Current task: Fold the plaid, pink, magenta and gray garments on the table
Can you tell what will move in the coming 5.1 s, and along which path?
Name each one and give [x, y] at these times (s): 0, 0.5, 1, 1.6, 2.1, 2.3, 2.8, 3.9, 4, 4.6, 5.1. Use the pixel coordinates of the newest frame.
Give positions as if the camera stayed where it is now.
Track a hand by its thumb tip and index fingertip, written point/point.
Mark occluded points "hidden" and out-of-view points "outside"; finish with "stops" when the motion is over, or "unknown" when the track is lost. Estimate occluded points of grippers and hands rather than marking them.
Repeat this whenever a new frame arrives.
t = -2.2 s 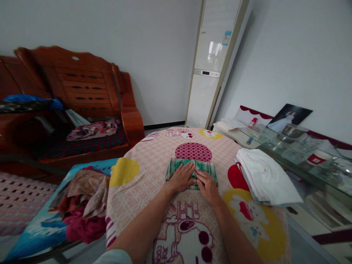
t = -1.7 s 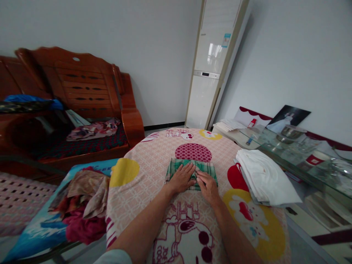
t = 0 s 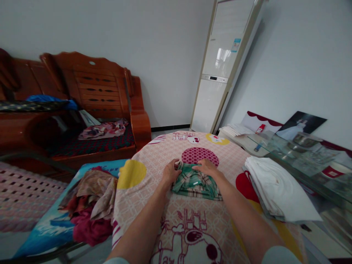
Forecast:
green plaid garment: [196, 182] [198, 179] [247, 173] [276, 182] [281, 187] stops
pink and red floral garment: [92, 191] [92, 191] [92, 191] [92, 191] [92, 191] [92, 191] [92, 191] [83, 196] [83, 191] [151, 177] [173, 184]
left hand: [179, 172]/[179, 161] [180, 165]/[179, 158] [180, 166]/[179, 159] [180, 168]/[180, 162] [180, 168]/[181, 163] [179, 169]/[182, 164] [167, 165]/[170, 165] [113, 175]/[115, 174] [115, 167]/[116, 166] [189, 184]/[195, 182] [183, 175]/[187, 171]
right hand: [193, 168]/[199, 170] [200, 166]/[204, 168] [246, 157]/[250, 159] [280, 167]/[284, 166] [232, 172]/[230, 166] [212, 182]/[211, 175] stops

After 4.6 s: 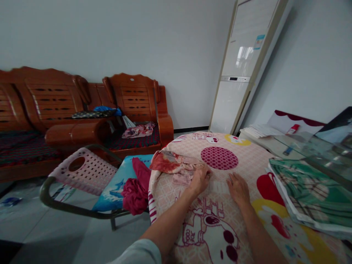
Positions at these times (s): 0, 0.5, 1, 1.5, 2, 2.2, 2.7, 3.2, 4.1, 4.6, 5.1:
pink and red floral garment: [176, 166] [193, 173] [196, 174] [196, 173] [196, 173] [199, 173] [211, 176] [216, 177] [217, 181] [211, 179] [209, 175]
left hand: [208, 176]/[213, 175] [202, 168]/[206, 165] [187, 167]/[189, 164] [187, 167]/[189, 165] [187, 166]/[190, 164] [187, 167]/[189, 162] [184, 166]/[183, 158] [182, 159]/[183, 160] [214, 170]/[215, 173] [194, 159]/[193, 161] [184, 156]/[184, 158]
right hand: [229, 179]/[229, 174] [230, 179]/[230, 174] [230, 179]/[229, 175] [230, 178]/[227, 175] [213, 186]/[210, 178] [226, 177]/[223, 176] [252, 178]/[249, 177] [254, 180]/[249, 180] [249, 177]/[243, 178] [227, 183]/[229, 169] [235, 182]/[232, 179]

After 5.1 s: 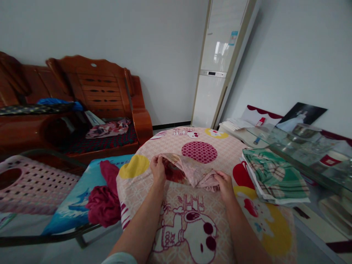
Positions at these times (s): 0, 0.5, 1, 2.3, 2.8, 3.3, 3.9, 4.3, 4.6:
pink and red floral garment: [189, 172] [194, 165] [196, 166] [207, 177] [208, 181] [201, 179] [198, 180] [200, 181] [201, 181]
left hand: [162, 155]/[163, 157] [181, 166]/[181, 157] [188, 176]/[190, 175] [199, 169]/[202, 170] unknown
right hand: [214, 176]/[211, 173] [227, 171]/[229, 162] [219, 171]/[216, 167] [224, 172]/[224, 171] [213, 173]/[210, 169] unknown

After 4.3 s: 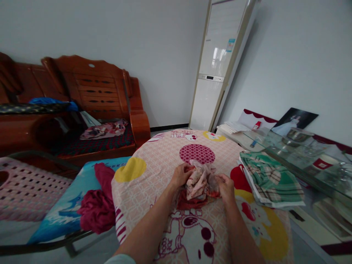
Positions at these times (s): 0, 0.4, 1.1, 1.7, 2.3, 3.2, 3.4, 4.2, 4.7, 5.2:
pink and red floral garment: [198, 184] [198, 184] [197, 184] [196, 185] [190, 187] [187, 187] [189, 187] [196, 169] [191, 174] [190, 175]
left hand: [192, 170]/[191, 170] [161, 155]/[160, 157] [151, 159]/[148, 153] [192, 175]/[193, 176] [196, 183]/[196, 185] [169, 161]/[171, 157] [168, 161]/[171, 160] [181, 141]/[183, 131] [162, 158]/[160, 155] [162, 159]/[158, 159]
right hand: [216, 176]/[215, 177] [242, 179]/[242, 177] [239, 178]/[238, 176] [233, 178]/[232, 176] [216, 174]/[214, 168] [213, 180]/[212, 182] [224, 173]/[224, 174] [229, 149]/[231, 143] [222, 176]/[221, 171] [217, 181]/[217, 177]

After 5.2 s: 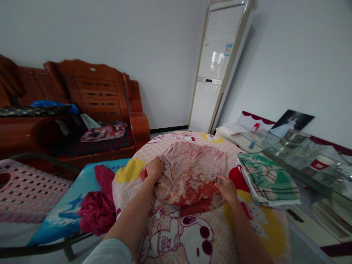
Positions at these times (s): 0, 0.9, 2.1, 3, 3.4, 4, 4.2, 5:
pink and red floral garment: [190, 176] [192, 173] [193, 178] [199, 181] [197, 176] [194, 168] [194, 168] [198, 166]
left hand: [162, 161]/[158, 161] [160, 162]/[157, 162] [149, 160]/[148, 157] [169, 146]/[170, 146] [162, 136]/[163, 136] [168, 146]/[169, 142] [179, 160]/[178, 165] [180, 174]/[183, 173]
right hand: [216, 182]/[216, 178] [222, 180]/[221, 177] [226, 185]/[225, 192] [228, 155]/[228, 155] unknown

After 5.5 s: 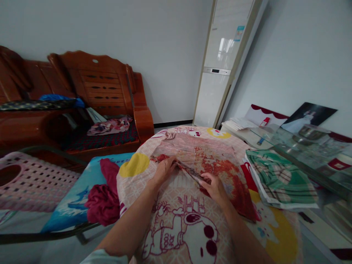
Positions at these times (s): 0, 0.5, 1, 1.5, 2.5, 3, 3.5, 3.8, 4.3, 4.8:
pink and red floral garment: [202, 163] [203, 164] [198, 168] [194, 173] [191, 172] [193, 175] [196, 175] [196, 175] [199, 178] [199, 177]
left hand: [174, 165]/[178, 164] [170, 164]/[174, 164] [164, 187]/[160, 188] [176, 182]/[176, 183] [214, 220]/[220, 216] [218, 227]/[226, 229] [172, 168]/[176, 166] [155, 165]/[158, 164] [167, 159]/[171, 160] [146, 168]/[148, 165]
right hand: [201, 181]/[200, 178] [200, 186]/[196, 184] [210, 204]/[204, 203] [223, 182]/[218, 181] [242, 192]/[244, 195] [254, 198]/[251, 197] [197, 209]/[196, 208] [185, 208]/[185, 210] [140, 197]/[140, 194] [152, 182]/[147, 182]

